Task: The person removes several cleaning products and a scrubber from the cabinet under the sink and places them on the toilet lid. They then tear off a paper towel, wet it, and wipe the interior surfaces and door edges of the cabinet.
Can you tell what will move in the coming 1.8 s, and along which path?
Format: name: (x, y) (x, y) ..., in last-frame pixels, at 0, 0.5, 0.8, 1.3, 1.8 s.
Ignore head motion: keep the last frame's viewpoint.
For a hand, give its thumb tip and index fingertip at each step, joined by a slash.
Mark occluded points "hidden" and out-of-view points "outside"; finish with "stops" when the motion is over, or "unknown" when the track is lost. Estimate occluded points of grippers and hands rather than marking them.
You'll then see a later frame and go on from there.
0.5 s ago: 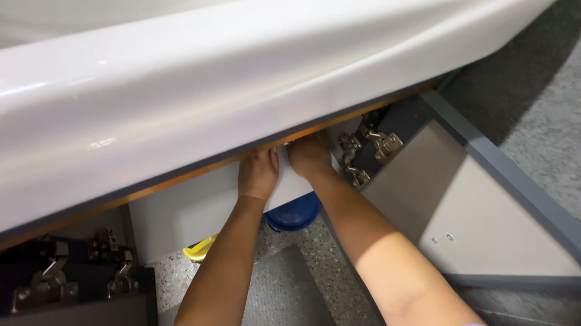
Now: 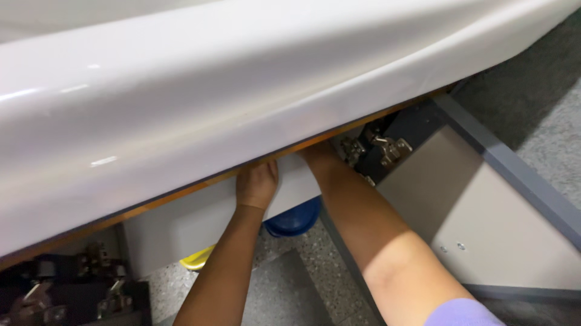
white paper towel: hidden (327, 156) (321, 156) (311, 155) (301, 155)
right hand: (287, 115)/(291, 99) (319, 183)/(326, 156) (303, 154)/(308, 133) (283, 164)/(293, 147) (310, 161)/(312, 154)

